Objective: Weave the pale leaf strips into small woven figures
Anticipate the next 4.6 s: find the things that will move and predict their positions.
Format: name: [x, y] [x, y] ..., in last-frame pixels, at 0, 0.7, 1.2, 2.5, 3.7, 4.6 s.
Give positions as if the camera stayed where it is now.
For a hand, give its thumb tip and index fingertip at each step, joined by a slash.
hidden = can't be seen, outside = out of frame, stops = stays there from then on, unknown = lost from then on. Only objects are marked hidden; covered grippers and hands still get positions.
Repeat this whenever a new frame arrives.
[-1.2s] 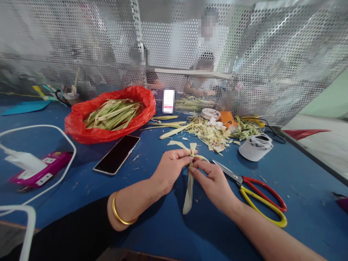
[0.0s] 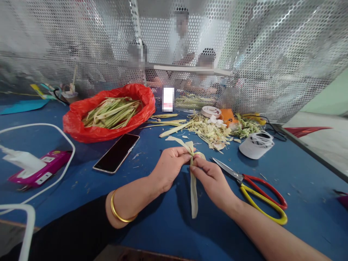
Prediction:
left hand: [195, 157]/[202, 155] [197, 157]/[199, 151] [198, 151]/[199, 151] [195, 153]/[195, 153] [198, 158]/[199, 156] [199, 162]/[202, 166]
right hand: [191, 165]/[199, 176] [190, 167]/[199, 179] [189, 166]/[195, 178] [196, 161]/[195, 168] [198, 156]/[192, 156] [198, 153]/[197, 159]

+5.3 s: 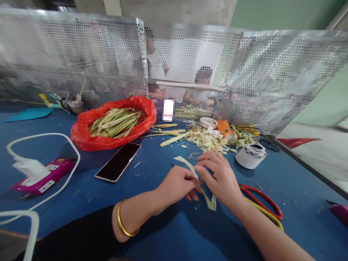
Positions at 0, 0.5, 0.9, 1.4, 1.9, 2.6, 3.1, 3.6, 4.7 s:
pale leaf strip woven figure: [195, 175] [195, 176] [183, 168] [186, 168] [191, 168] [184, 158] [194, 173] [194, 175] [193, 171]
left hand: [203, 182]/[203, 190] [202, 175]/[201, 185] [183, 156]/[191, 161] [189, 160]/[195, 165] [192, 159]/[198, 166] [185, 154]/[189, 157] [200, 171]/[203, 181] [203, 180]/[204, 187] [192, 170]/[199, 175]
right hand: [197, 165]/[198, 171] [203, 173]/[197, 171] [185, 190]/[184, 192] [178, 194]/[176, 194] [198, 161]/[200, 169] [198, 164]/[193, 163] [201, 167]/[198, 169] [197, 167]/[200, 177] [206, 175]/[202, 172]

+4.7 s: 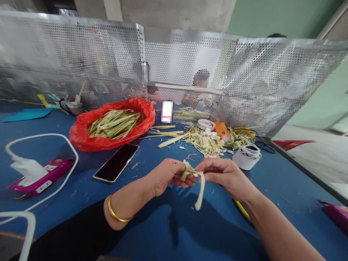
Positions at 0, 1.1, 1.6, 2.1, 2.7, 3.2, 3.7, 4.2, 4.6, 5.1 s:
pale leaf strip woven figure: [190, 171] [192, 174] [192, 173] [194, 173] [192, 172] [194, 175] [196, 184] [191, 175] [192, 178] [197, 182]
left hand: [189, 170]/[196, 175] [191, 174]/[200, 178] [191, 165]/[199, 175] [195, 167]/[201, 177] [198, 161]/[201, 177] [203, 172]/[201, 185] [200, 178]/[200, 188] [199, 172]/[196, 181] [195, 182]/[190, 192] [204, 193]/[203, 202]
right hand: [202, 175]/[198, 172] [205, 165]/[204, 172] [207, 168]/[205, 176] [203, 170]/[201, 177] [198, 169]/[198, 174] [200, 166]/[198, 167] [187, 167]/[188, 172] [180, 151]/[182, 155] [184, 154]/[186, 159] [197, 142]/[197, 145]

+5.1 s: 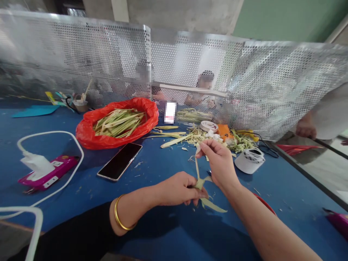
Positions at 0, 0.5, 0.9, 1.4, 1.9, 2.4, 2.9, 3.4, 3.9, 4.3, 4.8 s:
pale leaf strip woven figure: [200, 184] [194, 170] [192, 167] [187, 156] [185, 154] [187, 159] [184, 160] [184, 161] [189, 166] stops
left hand: [206, 196]/[205, 204] [201, 176]/[205, 183] [198, 171]/[203, 177] [192, 162]/[195, 153] [191, 157]/[193, 153] [193, 156]/[196, 161] [182, 150]/[191, 152] [183, 149]/[190, 154] [192, 154]/[196, 167] [196, 157]/[197, 167] [196, 164]/[193, 166]
right hand: [201, 144]/[200, 147] [200, 160]/[197, 158] [203, 161]/[205, 169] [193, 169]/[192, 171] [191, 176]/[194, 187] [187, 169]/[187, 181] [191, 180]/[191, 191] [191, 185]/[193, 195] [198, 166]/[194, 160] [199, 167]/[193, 161] [204, 162]/[198, 158]

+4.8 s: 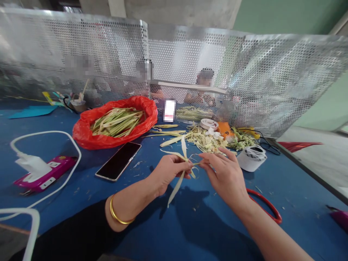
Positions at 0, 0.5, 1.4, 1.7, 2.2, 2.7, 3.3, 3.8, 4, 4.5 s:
pale leaf strip woven figure: [188, 164] [191, 159] [192, 161] [189, 163] [196, 174] [198, 174] [196, 180] [191, 171] [193, 173] [191, 171]
left hand: [196, 163]/[192, 164] [198, 163]/[196, 160] [196, 161]/[196, 161] [195, 163]/[194, 164] [200, 169]/[203, 179] [201, 167]/[198, 183] [201, 180]/[200, 185] [199, 168]/[194, 173] [199, 173]/[195, 179] [196, 171]/[192, 176]
right hand: [205, 160]/[198, 157] [190, 170]/[192, 180] [198, 164]/[197, 167] [199, 166]/[198, 172] [196, 164]/[199, 172] [198, 160]/[201, 169] [196, 163]/[200, 171] [197, 171]/[198, 175] [202, 174]/[202, 182] [201, 175]/[202, 182]

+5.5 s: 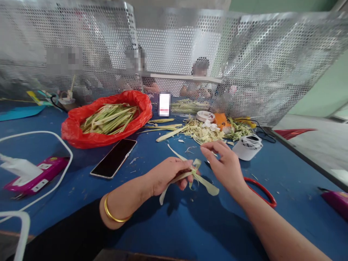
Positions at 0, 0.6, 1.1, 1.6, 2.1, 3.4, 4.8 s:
pale leaf strip woven figure: [194, 171] [195, 179] [188, 155] [187, 155] [187, 155] [188, 158] [193, 177]
left hand: [198, 160]/[199, 177] [201, 181]/[199, 192] [192, 156]/[196, 156] [195, 158]/[197, 156] [194, 158]/[195, 154] [195, 162]/[192, 156] [197, 184]/[199, 187]
right hand: [202, 149]/[201, 152] [190, 161]/[195, 168] [206, 151]/[206, 158] [188, 165]/[190, 177] [187, 169]/[190, 179] [194, 156]/[193, 160] [193, 162]/[193, 168]

